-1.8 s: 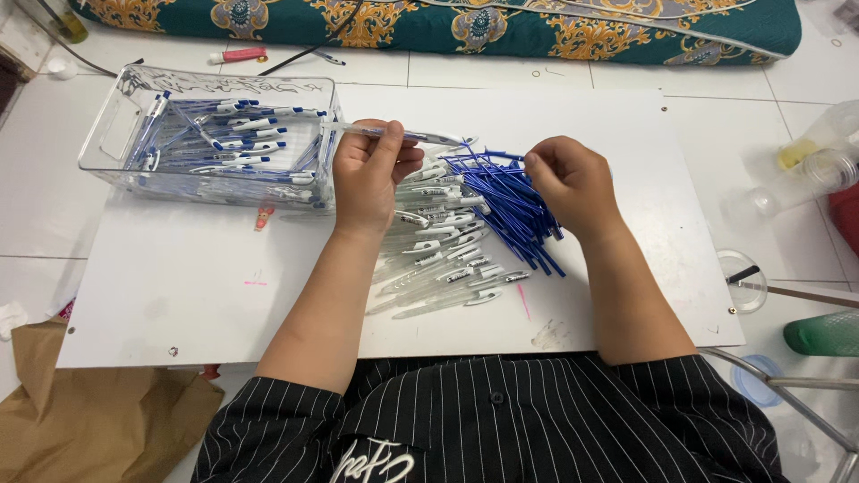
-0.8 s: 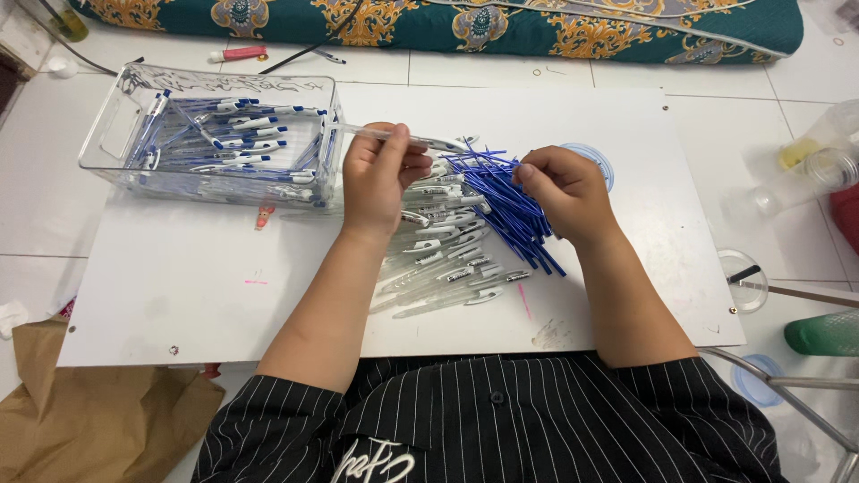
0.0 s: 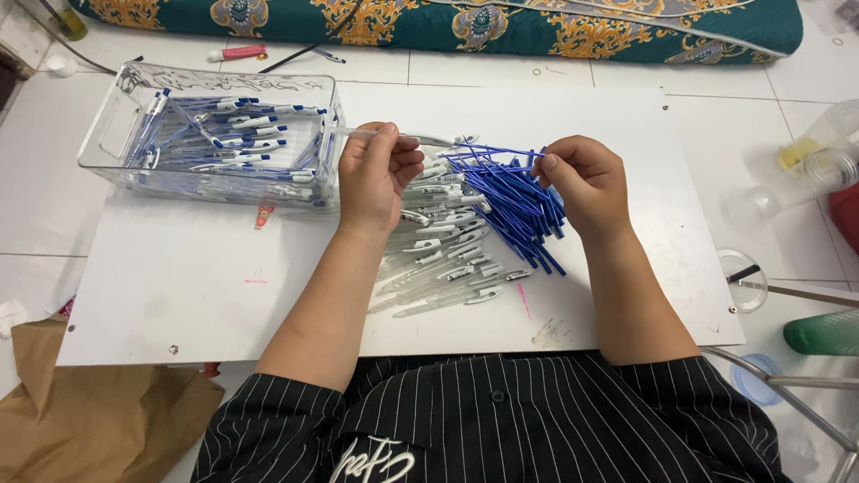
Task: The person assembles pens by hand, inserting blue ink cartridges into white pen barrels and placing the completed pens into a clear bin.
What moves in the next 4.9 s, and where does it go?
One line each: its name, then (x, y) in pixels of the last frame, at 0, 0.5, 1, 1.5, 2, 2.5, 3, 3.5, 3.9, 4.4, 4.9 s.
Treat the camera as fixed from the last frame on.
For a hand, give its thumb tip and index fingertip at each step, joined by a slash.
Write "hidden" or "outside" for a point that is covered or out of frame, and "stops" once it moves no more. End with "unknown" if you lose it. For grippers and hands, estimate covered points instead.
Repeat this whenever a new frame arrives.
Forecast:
clear pen barrel with white clip: (393, 136) (396, 135) (403, 132) (408, 159) (397, 154) (413, 152) (425, 173) (404, 175) hidden hidden hidden
thin blue ink refill: (507, 150) (512, 137) (529, 129) (525, 135) (529, 140) (496, 169) (508, 173) (529, 170) (539, 168) (534, 169) hidden
clear pen barrel with white clip: hidden hidden hidden hidden hidden hidden hidden hidden hidden (243, 144) (463, 169)
left hand: (390, 124)/(391, 130) (392, 126)/(394, 134) (390, 124)/(394, 133) (420, 138)/(433, 141) (419, 131)/(418, 147) (440, 145)/(435, 159) (458, 164)/(449, 165) (447, 198)/(441, 179) (290, 106)/(289, 91) (268, 141)/(273, 134) (457, 179)/(486, 150)
right hand: (545, 159)/(536, 158) (565, 144)/(562, 131) (583, 136)/(579, 123) (581, 137)/(572, 124) (579, 132)/(575, 124) (544, 160)/(531, 149) (549, 154)/(546, 141) (585, 169)/(584, 157) (599, 154)/(600, 150) (582, 162)/(584, 148) (520, 174)/(516, 154)

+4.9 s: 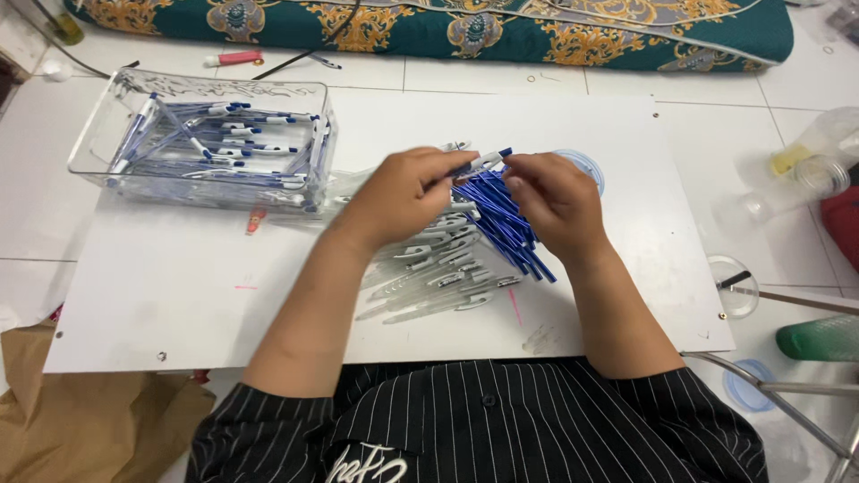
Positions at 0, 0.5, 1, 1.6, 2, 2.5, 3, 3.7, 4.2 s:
clear pen barrel with white clip: (454, 173) (442, 200) (436, 194) (438, 194) (439, 194) (437, 196) (435, 186) stops
left hand: (447, 183)/(476, 155) (445, 201)/(467, 184) (441, 195)/(463, 178) (443, 195)/(467, 177) (438, 192)/(469, 174) (451, 201)/(462, 180) (448, 188)/(458, 180) stops
right hand: (510, 178)/(506, 159) (502, 183)/(495, 181) (529, 165)/(521, 193) (515, 170)/(513, 165) (524, 171)/(515, 166) (517, 176)/(509, 174) (521, 171)/(511, 165) (523, 160)/(515, 192) (512, 165)/(507, 180)

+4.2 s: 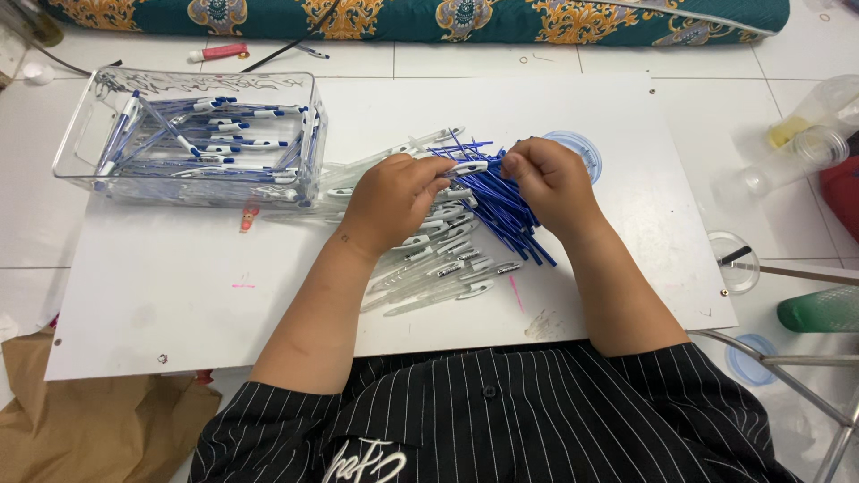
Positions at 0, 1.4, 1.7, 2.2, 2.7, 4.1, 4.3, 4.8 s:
clear pen barrel with white clip: (429, 174) (417, 164) (414, 169) (424, 163) (384, 138) (426, 157) (428, 160) (389, 150)
left hand: (445, 179)/(453, 165) (435, 168)/(439, 156) (429, 172)/(437, 155) (436, 172)/(455, 170) (394, 137)/(410, 135) (442, 171)/(460, 170) (442, 172)/(462, 172) (414, 158)/(433, 150)
right hand: (508, 149)/(503, 165) (531, 151)/(523, 141) (527, 167)/(522, 157) (478, 172)/(469, 162) (519, 156)/(507, 147) (482, 168)/(476, 183) (484, 170)/(480, 183) (512, 157)/(507, 152)

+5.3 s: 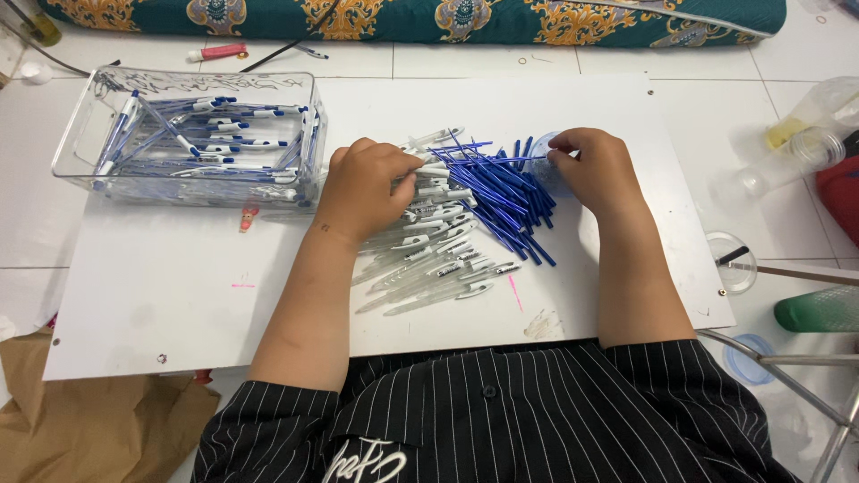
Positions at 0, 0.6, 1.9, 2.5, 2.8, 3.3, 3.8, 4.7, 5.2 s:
clear pen barrel with white clip: hidden hidden hidden (225, 133) (228, 130) (374, 117) (436, 169) (434, 177) (434, 178)
left hand: (413, 177)/(420, 167) (425, 174)/(421, 163) (421, 161)/(413, 147) (239, 147)/(264, 148) (252, 131)/(259, 129) (378, 126)/(397, 85) (435, 185)/(460, 131) (437, 181)/(459, 161) (438, 180)/(459, 162)
right hand: (560, 155)/(555, 143) (539, 161)/(532, 154) (526, 155)/(525, 148) (529, 158)/(525, 157) (528, 157)/(526, 156) (508, 152)/(502, 143) (501, 157)/(494, 149) (505, 151)/(499, 185) (510, 147)/(507, 193)

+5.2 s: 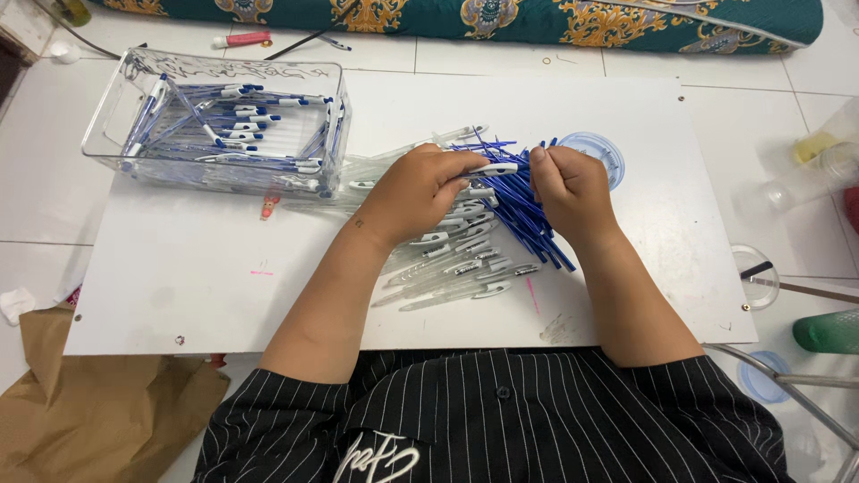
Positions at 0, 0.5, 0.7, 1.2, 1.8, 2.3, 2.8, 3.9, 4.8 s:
right hand: (539, 145)/(533, 191) (555, 134)/(547, 191) (548, 137)/(538, 184) (543, 139)/(533, 178) (526, 162)/(523, 149) (531, 156)/(526, 185) (538, 144)/(527, 181) (523, 156)/(517, 189) (529, 171)/(522, 169)

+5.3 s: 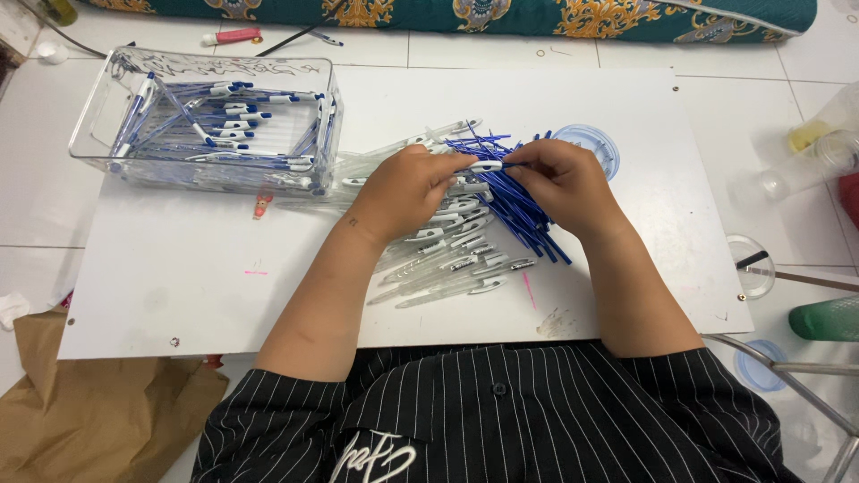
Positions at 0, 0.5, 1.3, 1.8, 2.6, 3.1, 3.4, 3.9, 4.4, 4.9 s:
clear pen barrel with white clip: (446, 169) (445, 169) (434, 157) (468, 135) (408, 147) (437, 151) (423, 146) (433, 162) (405, 162) hidden
thin blue ink refill: hidden hidden hidden hidden (491, 152) (500, 165) (494, 170) (495, 148) (543, 153) hidden
left hand: (450, 178)/(473, 162) (449, 177)/(471, 162) (440, 166)/(463, 148) (471, 146)/(498, 164) (426, 145)/(450, 132) (458, 155)/(462, 153) (446, 150)/(450, 146) (457, 175)/(465, 157) (440, 174)/(433, 156) (377, 118)/(364, 95)
right hand: (514, 171)/(508, 161) (515, 167)/(509, 158) (524, 180)/(516, 159) (524, 144)/(497, 171) (520, 161)/(522, 166) (505, 164)/(508, 165) (509, 170)/(515, 158) (510, 156)/(510, 150) (588, 148)/(587, 137) (594, 140)/(596, 136)

